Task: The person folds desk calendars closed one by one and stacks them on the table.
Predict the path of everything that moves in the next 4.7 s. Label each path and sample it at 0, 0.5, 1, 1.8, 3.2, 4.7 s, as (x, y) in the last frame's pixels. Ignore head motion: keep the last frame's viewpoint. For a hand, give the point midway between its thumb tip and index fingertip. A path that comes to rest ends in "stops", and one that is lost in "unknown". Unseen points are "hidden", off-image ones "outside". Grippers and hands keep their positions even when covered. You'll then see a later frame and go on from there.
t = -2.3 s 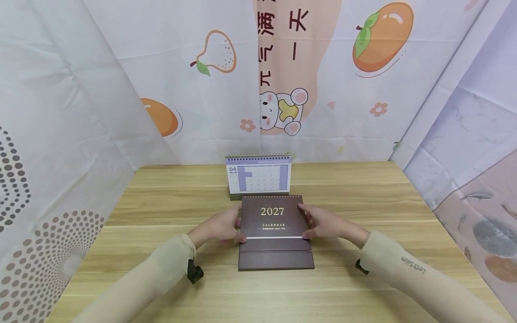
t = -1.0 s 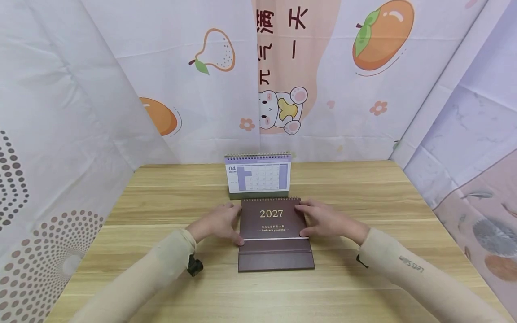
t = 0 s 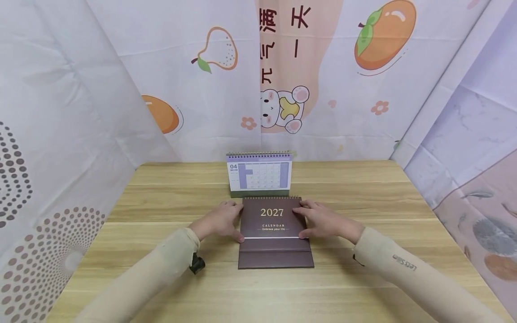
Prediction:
left hand: (241, 224) (240, 217) (226, 174) (221, 155) (234, 156) (234, 156)
right hand: (296, 223) (296, 215) (297, 172) (286, 152) (282, 156) (281, 154)

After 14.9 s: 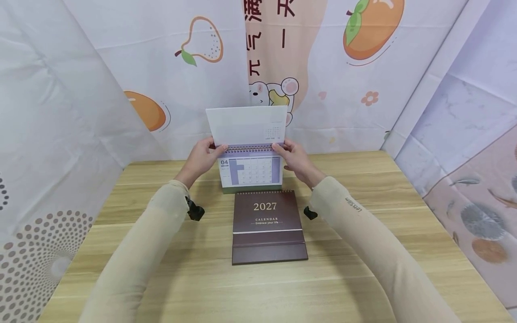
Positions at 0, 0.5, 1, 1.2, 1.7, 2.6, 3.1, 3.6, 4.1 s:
left hand: (223, 145) (224, 144) (222, 147) (223, 147) (219, 146) (211, 140) (208, 144) (209, 149) (205, 150)
right hand: (270, 143) (270, 144) (270, 147) (270, 146) (275, 143) (282, 145) stops

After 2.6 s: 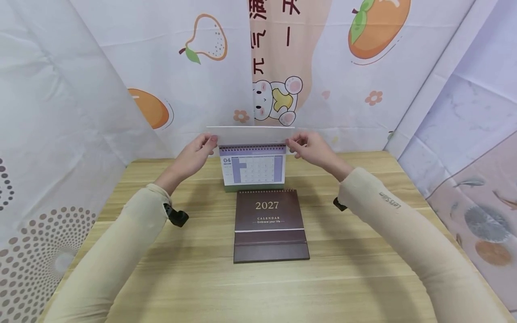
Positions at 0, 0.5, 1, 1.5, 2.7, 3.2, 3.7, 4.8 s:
left hand: (214, 138) (212, 142) (212, 147) (209, 149) (214, 161) (215, 170) (217, 173) (219, 177)
right hand: (286, 144) (287, 146) (289, 145) (289, 147) (286, 157) (284, 162) (283, 164) (283, 168)

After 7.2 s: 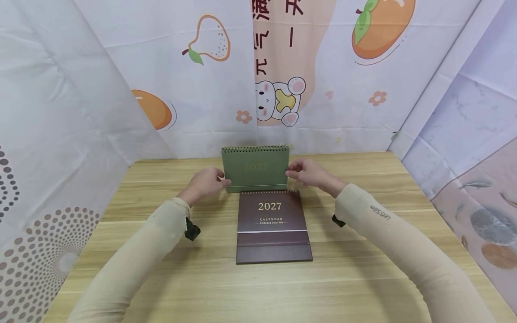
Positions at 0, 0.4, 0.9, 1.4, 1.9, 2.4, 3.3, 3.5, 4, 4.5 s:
green desk calendar: (256, 170) (256, 169) (256, 169) (256, 169) (256, 169) (256, 168) (256, 164) (257, 159) (265, 159) (267, 167)
left hand: (223, 181) (227, 185) (226, 184) (227, 183) (227, 186) (227, 190) (225, 187) (225, 185) (229, 189) (228, 199)
right hand: (286, 173) (283, 174) (281, 177) (279, 176) (278, 178) (281, 185) (283, 183) (286, 179) (301, 181) (308, 191)

